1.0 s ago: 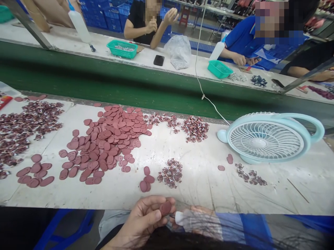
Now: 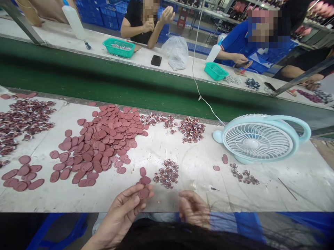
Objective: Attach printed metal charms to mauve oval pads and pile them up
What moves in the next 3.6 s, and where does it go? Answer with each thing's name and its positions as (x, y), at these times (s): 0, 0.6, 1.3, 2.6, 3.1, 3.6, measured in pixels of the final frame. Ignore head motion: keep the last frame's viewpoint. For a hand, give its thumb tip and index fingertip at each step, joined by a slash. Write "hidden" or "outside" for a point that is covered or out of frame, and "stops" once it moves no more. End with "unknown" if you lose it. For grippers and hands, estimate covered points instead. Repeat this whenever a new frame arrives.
mauve oval pad: (144, 194) (148, 199) (158, 208) (163, 211) hidden hidden
printed metal charm: hidden (169, 196) (171, 208) (166, 208) hidden hidden
left hand: (142, 195)/(143, 186) (147, 201)/(147, 192) (158, 212)/(157, 200) (161, 217)/(159, 218) (155, 204)/(157, 197) (148, 184)/(151, 178)

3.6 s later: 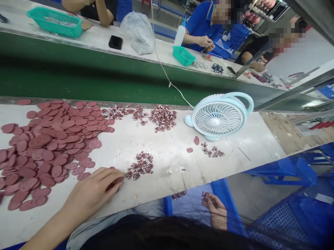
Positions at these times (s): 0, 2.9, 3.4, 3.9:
small clear glue bottle: (175, 169) hidden (177, 181) (175, 169)
mauve oval pad: hidden (131, 207) (128, 206) (110, 200)
left hand: (119, 183)/(123, 176) (128, 210)/(127, 202) (126, 209)/(125, 200) (108, 202)/(106, 196)

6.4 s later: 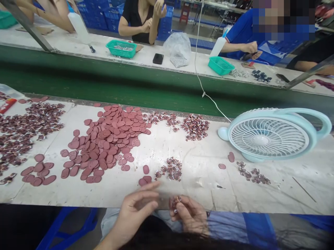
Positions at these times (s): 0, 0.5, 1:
mauve oval pad: (173, 203) (200, 214) (216, 220)
printed metal charm: (176, 202) (201, 213) (216, 219)
mauve oval pad: (146, 169) (142, 168) (139, 166)
left hand: (154, 201)/(156, 194) (140, 172)/(146, 170) (141, 171)/(140, 165)

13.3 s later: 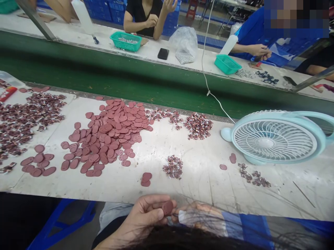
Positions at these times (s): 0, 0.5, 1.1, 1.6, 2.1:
mauve oval pad: (168, 208) (165, 205) (148, 191) (143, 191) (144, 192)
left hand: (166, 209)/(167, 198) (163, 209)/(165, 196) (147, 193)/(149, 183) (142, 192)/(144, 182) (142, 193)/(144, 183)

